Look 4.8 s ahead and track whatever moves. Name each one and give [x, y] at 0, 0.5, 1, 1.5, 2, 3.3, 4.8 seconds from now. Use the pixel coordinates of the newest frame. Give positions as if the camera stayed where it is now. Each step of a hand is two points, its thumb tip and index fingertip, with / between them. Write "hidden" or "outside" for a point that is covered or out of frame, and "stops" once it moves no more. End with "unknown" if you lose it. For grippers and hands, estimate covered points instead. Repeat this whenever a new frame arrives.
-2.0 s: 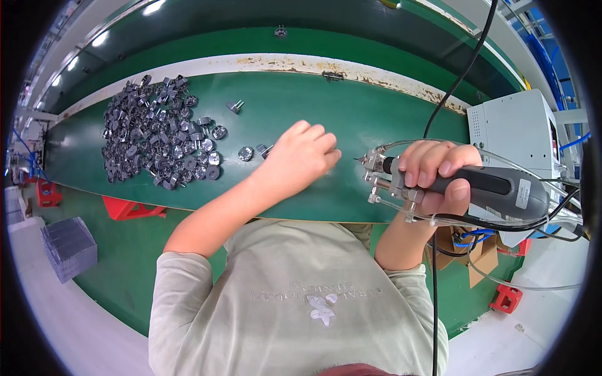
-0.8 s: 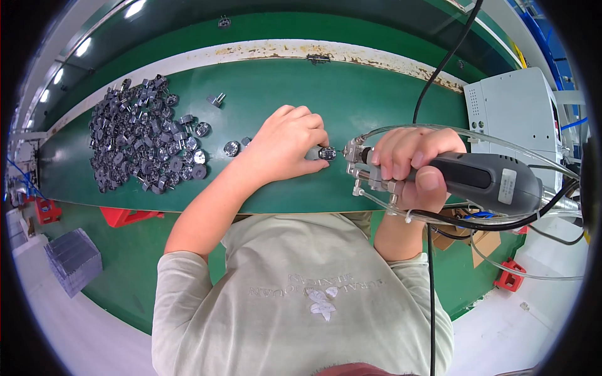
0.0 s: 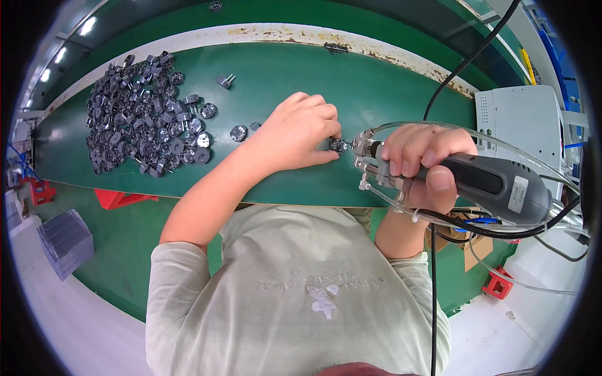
grey electric screwdriver: [473, 179] [466, 180] [504, 204] [497, 198] [499, 205] [485, 194] [508, 165]
small grey plug insert: [339, 146] [335, 147] [344, 155] [346, 166] hidden [360, 144] outside
left hand: [331, 155]/[332, 138] [332, 154]/[331, 139] [329, 147]/[333, 134] [341, 162]/[359, 139] [329, 155]/[341, 150] [333, 150]/[341, 133] [295, 20]/[290, 10]
right hand: [425, 176]/[431, 157] [407, 165]/[415, 156] [446, 198]/[458, 176] [455, 200]/[458, 178] [468, 210]/[471, 180] [449, 194]/[444, 166] [454, 169]/[471, 133]

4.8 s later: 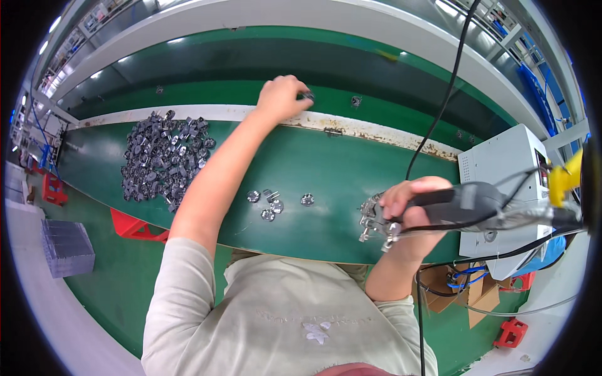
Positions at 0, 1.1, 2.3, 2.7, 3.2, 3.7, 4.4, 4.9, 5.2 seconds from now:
grey electric screwdriver: [449, 206] [426, 164] [403, 183] [417, 183] [401, 186] [397, 189] [403, 190] [418, 181] [424, 179]
small grey plug insert: [308, 97] [266, 73] hidden hidden hidden hidden hidden hidden hidden
small grey plug insert: [357, 102] [305, 172] [304, 177] [302, 179] [302, 179] [302, 178] [308, 181] [296, 107] [290, 75]
left hand: [305, 106]/[302, 96] [316, 189]/[318, 174] [321, 199]/[324, 186] [320, 198]/[324, 187] [318, 198]/[328, 187] [319, 199]/[326, 187] [318, 195]/[323, 186] [328, 91]/[327, 67] [370, 112]/[371, 99]
right hand: [400, 215]/[416, 189] [383, 156]/[392, 161] [344, 179]/[363, 175] [360, 187]/[381, 176] [362, 185]/[370, 180] [339, 193]/[362, 184] [345, 194]/[360, 188] [368, 188]/[386, 173] [373, 184]/[391, 172]

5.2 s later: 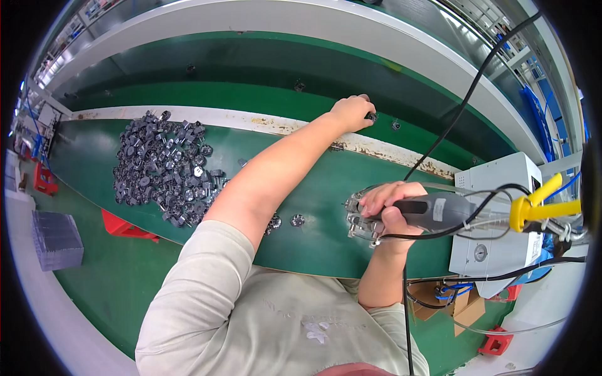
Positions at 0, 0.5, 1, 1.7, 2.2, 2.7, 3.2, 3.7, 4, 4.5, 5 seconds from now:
grey electric screwdriver: [423, 210] [428, 222] [422, 215] [418, 215] [404, 213] [427, 225] [408, 215] [396, 222] [418, 225] [430, 216] [437, 224]
small grey plug insert: [372, 117] [319, 193] [317, 193] [320, 200] [316, 200] [314, 200] [313, 199] [309, 202] [317, 203] [314, 76] [314, 76]
small grey plug insert: [396, 125] [396, 125] [396, 125] [396, 125] [396, 125] [396, 125] [396, 125] [396, 125] [396, 125] [289, 96] [331, 213]
left hand: [369, 125]/[370, 111] [316, 201]/[310, 183] [307, 196]/[320, 181] [319, 211]/[322, 198] [319, 212]/[324, 199] [319, 210]/[325, 197] [318, 210]/[325, 197] [318, 211]/[323, 200] [315, 206]/[321, 195] [292, 99]/[287, 88] [324, 220]/[333, 201]
right hand: [373, 212]/[392, 200] [376, 219]/[398, 209] [379, 213]/[396, 203] [376, 213]/[390, 202] [355, 205]/[374, 201] [384, 232]/[397, 212] [365, 218]/[377, 206] [335, 216]/[354, 212] [370, 233]/[383, 213] [388, 218]/[399, 202] [393, 223]/[408, 213]

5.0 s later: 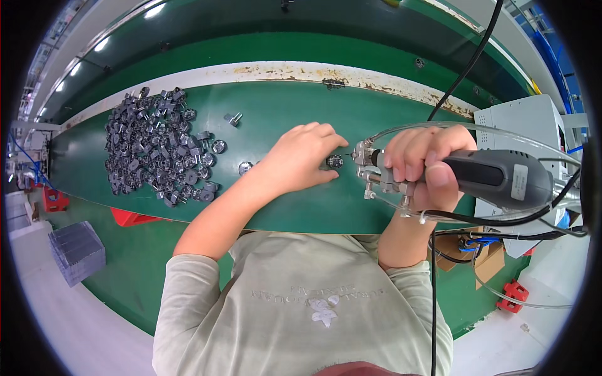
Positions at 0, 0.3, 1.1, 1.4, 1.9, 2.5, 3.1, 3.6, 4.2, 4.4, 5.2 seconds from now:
grey electric screwdriver: [476, 173] [458, 167] [430, 177] [480, 196] [448, 183] [436, 183] [492, 204] [460, 160] [467, 181] [456, 178] [447, 178]
small grey plug insert: [335, 161] [331, 156] [326, 160] [323, 160] [317, 158] [316, 158] [316, 124] [175, 50] stops
small grey plug insert: [420, 63] [420, 63] [420, 63] [420, 63] [420, 63] [420, 63] [420, 63] [387, 101] [332, 164] [329, 162] [322, 160]
left hand: [333, 169]/[342, 146] [330, 168]/[332, 151] [332, 168]/[332, 153] [333, 165]/[334, 148] [329, 165]/[335, 151] [330, 165]/[335, 152] [312, 125]/[315, 113] [324, 51]/[337, 40] [333, 175]/[333, 154] [328, 172]/[332, 155] [329, 172]/[332, 157]
right hand: [419, 170]/[436, 156] [401, 167]/[415, 154] [357, 168]/[378, 162] [423, 205]/[433, 172] [390, 188]/[404, 167] [382, 184]/[391, 172] [446, 222]/[439, 175] [406, 165]/[424, 147] [407, 175]/[426, 164] [394, 174]/[415, 163] [396, 179]/[409, 161]

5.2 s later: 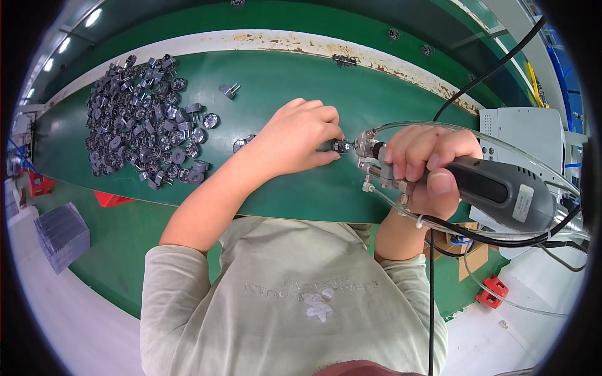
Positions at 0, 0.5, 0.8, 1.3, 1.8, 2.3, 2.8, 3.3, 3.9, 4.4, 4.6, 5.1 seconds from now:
grey electric screwdriver: [478, 184] [466, 187] [487, 194] [479, 197] [456, 204] [516, 225] [493, 193] [480, 164] [494, 185] [497, 203] [500, 205] [483, 184]
small grey plug insert: [340, 146] [337, 153] [336, 157] [333, 157] [332, 164] [360, 152] [360, 85] [103, 17] stops
small grey plug insert: [426, 50] [426, 50] [426, 50] [426, 50] [426, 50] [426, 50] [426, 50] [426, 50] [387, 98] [344, 150] [342, 149] [348, 153]
left hand: [332, 156]/[336, 140] [332, 154]/[335, 140] [334, 154]/[338, 138] [331, 154]/[338, 138] [331, 155]/[337, 142] [321, 136]/[329, 122] [313, 87]/[316, 69] [325, 26]/[329, 2] [336, 145]/[343, 130] [333, 156]/[337, 135] [332, 158]/[335, 140] [330, 156]/[334, 141]
right hand: [428, 179]/[438, 159] [388, 168]/[410, 160] [424, 201]/[437, 169] [433, 202]/[432, 171] [389, 189]/[402, 176] [473, 246]/[477, 193] [437, 178]/[461, 162] [446, 154]/[449, 141] [454, 154]/[464, 160] [459, 197]/[462, 173] [466, 210]/[468, 180] [434, 186]/[441, 161]

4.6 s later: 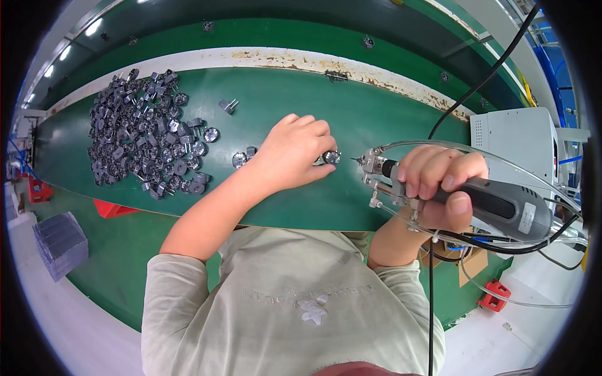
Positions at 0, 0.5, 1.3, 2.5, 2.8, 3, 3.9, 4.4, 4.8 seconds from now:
grey electric screwdriver: [483, 200] [465, 183] [477, 192] [423, 197] [491, 222] [489, 202] [471, 190] [472, 180] [485, 181]
small grey plug insert: [331, 157] [336, 160] [330, 167] [327, 170] [346, 167] [346, 54] outside stops
small grey plug insert: [368, 42] [368, 42] [368, 42] [368, 42] [368, 42] [368, 42] [368, 42] [310, 30] hidden
small grey plug insert: [444, 76] [444, 76] [444, 76] [444, 76] [444, 76] [444, 76] [444, 76] [444, 76] [370, 45]
left hand: [326, 169]/[328, 151] [324, 167]/[328, 153] [326, 167]/[329, 152] [326, 166]/[332, 156] [326, 158]/[328, 145] [323, 66]/[318, 56] [218, 87]/[219, 64] [306, 39]/[310, 27] [338, 61]/[336, 50]
right hand: [450, 207]/[452, 180] [417, 187]/[425, 165] [410, 195]/[427, 179] [350, 203]/[377, 183] [459, 241]/[455, 193] [459, 212]/[453, 176] [428, 199]/[441, 167] [433, 178]/[442, 158] [458, 188]/[451, 155]

